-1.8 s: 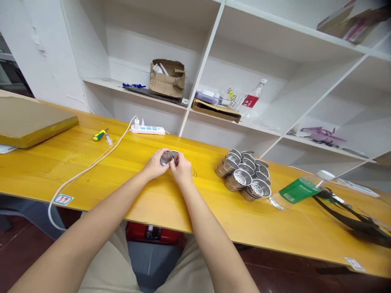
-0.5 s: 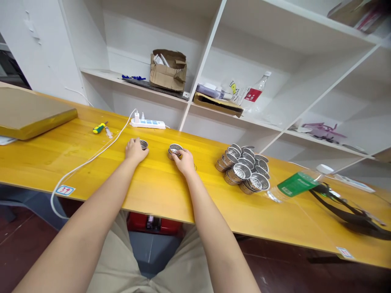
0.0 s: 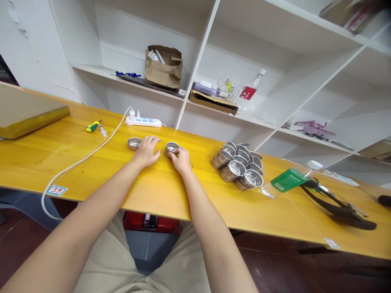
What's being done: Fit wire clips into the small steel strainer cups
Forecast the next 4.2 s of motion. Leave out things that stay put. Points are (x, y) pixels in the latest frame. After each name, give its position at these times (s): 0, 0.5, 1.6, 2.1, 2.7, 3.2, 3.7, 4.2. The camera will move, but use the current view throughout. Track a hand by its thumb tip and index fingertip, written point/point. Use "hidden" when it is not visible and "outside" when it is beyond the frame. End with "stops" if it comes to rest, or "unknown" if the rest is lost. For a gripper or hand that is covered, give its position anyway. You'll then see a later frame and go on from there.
small steel strainer cup: (172, 148) (173, 148) (160, 148) (160, 147) (159, 147) (160, 149) (162, 150) (165, 153)
thin wire clip: hidden hidden hidden hidden (180, 150) (176, 148) (172, 149) hidden
left hand: (159, 151)/(162, 141) (156, 154)/(155, 146) (164, 155)/(162, 141) (164, 154)/(161, 141) (162, 153)/(161, 141) (166, 156)/(161, 139) (166, 157)/(164, 140) (167, 160)/(171, 145)
right hand: (170, 152)/(172, 153) (171, 151)/(173, 152) (189, 161)/(191, 160) (191, 158)/(190, 157) (180, 142)/(181, 146) (178, 140)/(180, 147) (175, 143)/(179, 149) (172, 146)/(177, 152)

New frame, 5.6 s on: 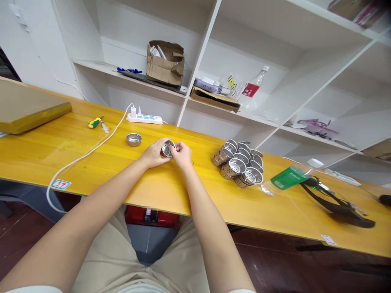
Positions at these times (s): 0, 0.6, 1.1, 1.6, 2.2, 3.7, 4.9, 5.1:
small steel strainer cup: (167, 149) (167, 148) (136, 134) (137, 135) (138, 135) (134, 135) stops
left hand: (170, 156)/(170, 140) (168, 154)/(172, 139) (141, 137)/(138, 127) (141, 140)/(139, 129) (145, 140)/(139, 125) (168, 158)/(167, 145) (167, 162)/(174, 147) (169, 162)/(174, 147)
right hand: (170, 146)/(174, 150) (174, 141)/(174, 147) (185, 141)/(181, 145) (191, 152)/(195, 153) (193, 162)/(192, 160) (182, 141)/(184, 143) (173, 146)/(177, 151) (173, 146)/(177, 151)

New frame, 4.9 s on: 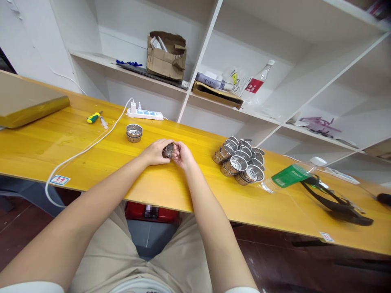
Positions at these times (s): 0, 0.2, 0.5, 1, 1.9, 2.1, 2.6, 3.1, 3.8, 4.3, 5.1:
small steel strainer cup: (168, 151) (169, 151) (169, 151) (169, 151) (167, 147) (168, 146) (165, 147) (167, 152) (137, 126) (141, 121) (137, 116)
left hand: (168, 158)/(175, 143) (169, 158)/(175, 143) (169, 158)/(175, 143) (169, 158)/(175, 144) (168, 154)/(171, 138) (169, 154)/(171, 138) (168, 153)/(169, 138) (168, 157)/(173, 145) (143, 131)/(136, 118) (146, 127)/(140, 113) (164, 122)/(161, 114)
right hand: (174, 142)/(177, 147) (174, 143)/(178, 147) (175, 144)/(178, 147) (174, 143)/(177, 147) (173, 146)/(174, 148) (173, 145)/(174, 148) (171, 145)/(173, 147) (171, 148)/(173, 151) (179, 141)/(176, 147) (177, 143)/(175, 148) (188, 141)/(187, 141)

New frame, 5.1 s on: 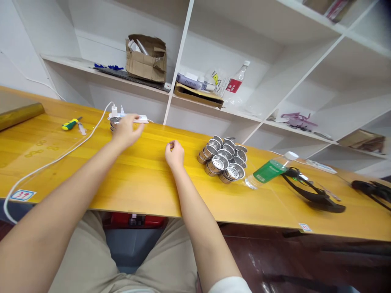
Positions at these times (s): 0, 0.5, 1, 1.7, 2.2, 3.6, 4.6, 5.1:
small steel strainer cup: hidden hidden hidden hidden hidden (148, 149) (128, 149) (128, 149)
small steel strainer cup: hidden hidden hidden hidden hidden (153, 151) (166, 146) (169, 144)
left hand: (143, 127)/(141, 119) (143, 140)/(138, 129) (124, 130)/(119, 123) (129, 119)/(122, 110) (155, 157)/(156, 155) (158, 159)/(155, 144) unknown
right hand: (170, 144)/(169, 144) (184, 147)/(188, 141) (179, 147)/(182, 142) (184, 145)/(190, 139) (200, 150)/(206, 145) (150, 156)/(155, 152) (160, 148)/(165, 152) (164, 144)/(168, 149)

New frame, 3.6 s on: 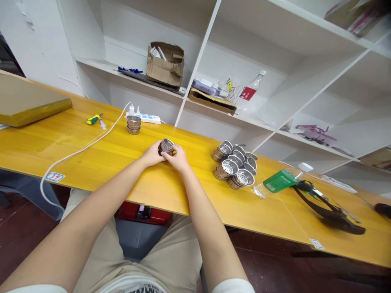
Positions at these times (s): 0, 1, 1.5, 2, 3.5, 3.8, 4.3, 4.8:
small steel strainer cup: (167, 146) (153, 140) stops
small steel strainer cup: (166, 150) (178, 146) (180, 144) (183, 140) (165, 143) (167, 145) stops
right hand: (162, 153)/(167, 151) (172, 147)/(176, 152) (176, 144)/(179, 149) (183, 140)/(182, 148) (165, 148)/(166, 151) (173, 146)/(175, 147) (170, 142)/(171, 155) (186, 137)/(180, 148)

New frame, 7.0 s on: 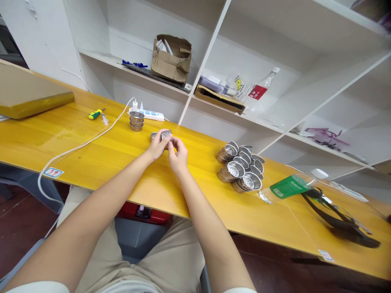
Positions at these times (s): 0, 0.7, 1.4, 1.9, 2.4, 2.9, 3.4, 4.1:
small steel strainer cup: (166, 135) (164, 140) (156, 137) (156, 144) (155, 143) (156, 142) (154, 141) (144, 137)
left hand: (170, 134)/(170, 133) (169, 138)/(169, 137) (152, 133)/(154, 132) (152, 144)/(156, 139) (154, 141)/(154, 137) (165, 142)/(161, 137) (160, 143)/(159, 138) (150, 138)/(149, 133)
right hand: (169, 142)/(168, 139) (171, 138)/(173, 149) (200, 135)/(194, 144) (190, 145)/(186, 146) (189, 148)/(186, 150) (190, 149)/(188, 152) (188, 151)/(187, 153) (155, 143)/(155, 143)

